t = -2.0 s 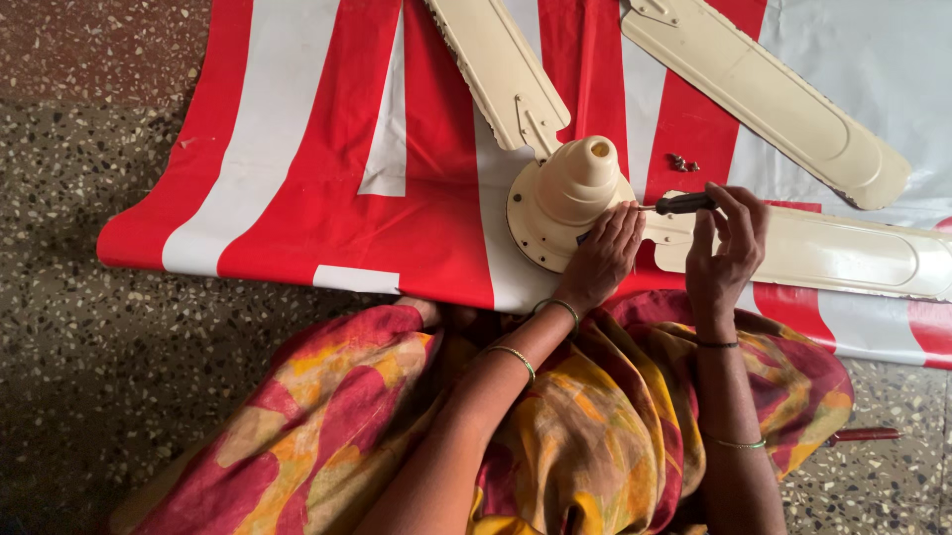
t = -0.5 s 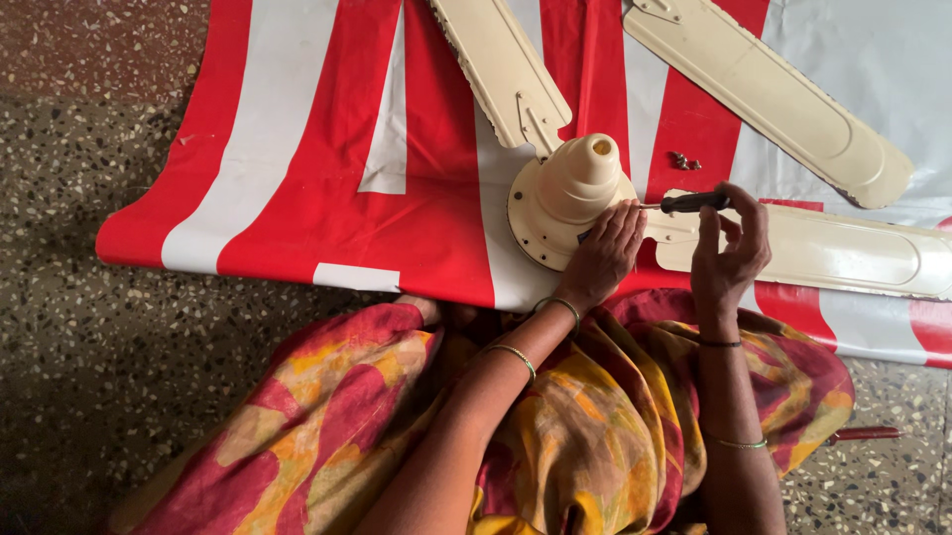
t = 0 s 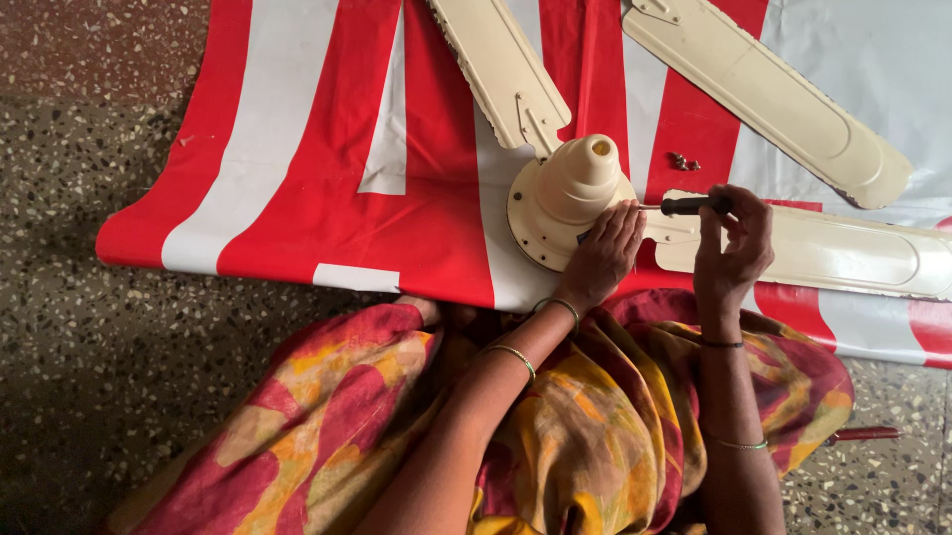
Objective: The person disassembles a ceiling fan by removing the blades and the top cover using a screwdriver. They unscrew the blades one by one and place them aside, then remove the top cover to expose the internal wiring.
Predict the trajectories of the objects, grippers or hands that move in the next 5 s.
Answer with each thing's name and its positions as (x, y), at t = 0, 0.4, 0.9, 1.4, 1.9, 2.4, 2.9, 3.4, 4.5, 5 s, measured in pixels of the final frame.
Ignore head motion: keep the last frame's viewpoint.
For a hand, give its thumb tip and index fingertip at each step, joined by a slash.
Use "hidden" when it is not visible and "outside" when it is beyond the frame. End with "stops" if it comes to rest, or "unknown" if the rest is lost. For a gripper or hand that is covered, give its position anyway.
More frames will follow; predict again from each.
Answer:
right hand: (704, 208)/(724, 188) (699, 210)/(716, 188) (711, 209)/(720, 184) (715, 213)/(724, 183) (714, 219)/(715, 187) (707, 210)/(720, 189) (708, 214)/(721, 190) (709, 210)/(715, 194) (726, 215)/(732, 186) (714, 214)/(726, 189)

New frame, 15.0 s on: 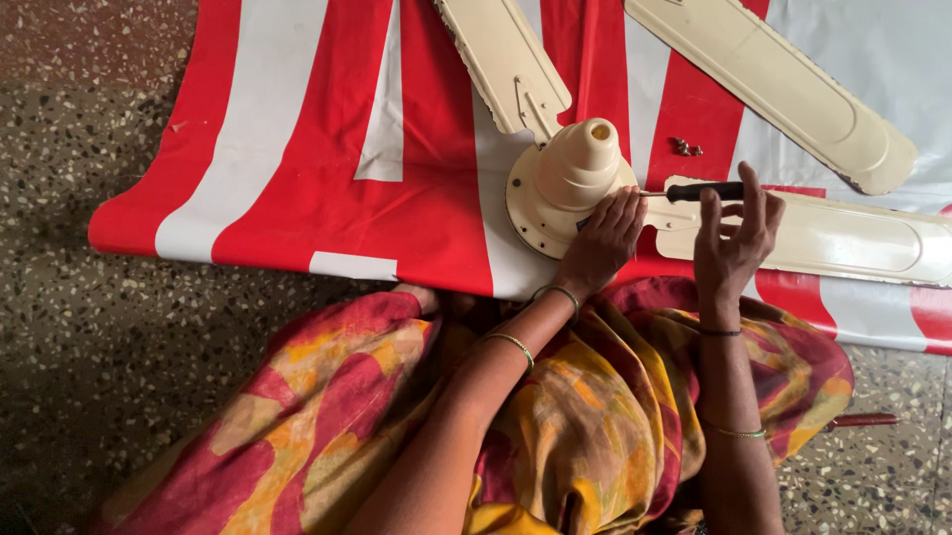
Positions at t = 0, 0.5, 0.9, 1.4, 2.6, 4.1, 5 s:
right hand: (713, 195)/(741, 168) (727, 195)/(757, 168) (716, 194)/(737, 177) (702, 207)/(731, 184) (706, 195)/(721, 187) stops

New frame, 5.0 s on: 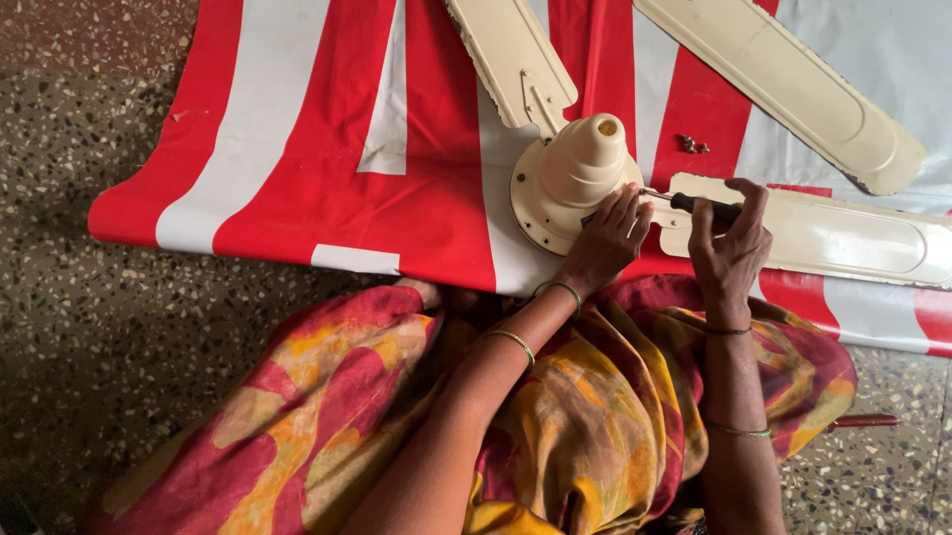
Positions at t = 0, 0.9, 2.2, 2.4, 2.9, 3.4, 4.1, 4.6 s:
black-handled screwdriver: (689, 204) (685, 202) (687, 204) (687, 205) (688, 205) (683, 204) (669, 200) (725, 217)
right hand: (707, 201)/(730, 186) (698, 203)/(724, 183) (711, 192)/(722, 191) (711, 199)/(728, 183) (710, 194)/(727, 184) (701, 193)/(720, 184) (667, 214)/(687, 191) (807, 197)/(789, 197)

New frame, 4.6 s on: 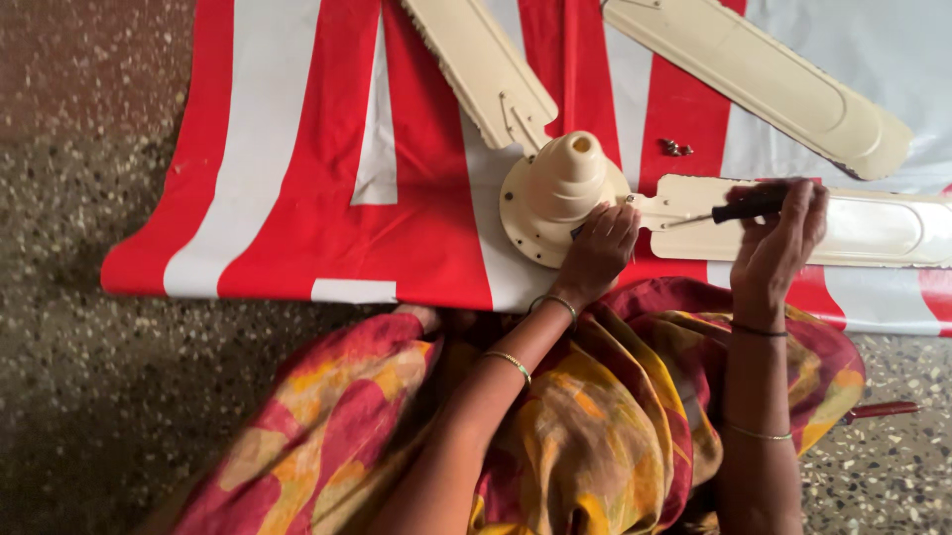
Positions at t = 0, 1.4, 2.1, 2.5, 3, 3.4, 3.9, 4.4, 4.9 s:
black-handled screwdriver: (723, 214) (662, 246) (682, 268) (663, 270) (662, 273) (661, 279) (654, 279) (693, 268) (700, 271)
cream fan blade: (815, 224) (860, 244) (872, 254) (844, 257) (838, 260) (836, 258) (834, 264) (864, 254) (870, 257)
small metal screw: (629, 198) hidden (610, 229) (605, 235) (608, 237) (619, 204) (623, 172) (634, 161) (634, 161)
left hand: (623, 241)/(635, 209) (620, 247)/(631, 208) (612, 237)/(609, 215) (610, 242)/(613, 222) (616, 243)/(621, 229) (636, 208)/(635, 197) (638, 176)/(636, 170) (656, 210)/(658, 194) (611, 183)/(621, 172)
right hand: (806, 187)/(787, 189) (645, 238)/(645, 209) (652, 265)/(654, 232) (637, 273)/(637, 236) (642, 276)/(636, 240) (637, 273)/(636, 246) (636, 269)/(631, 244) (678, 254)/(672, 229) (679, 254)/(679, 222)

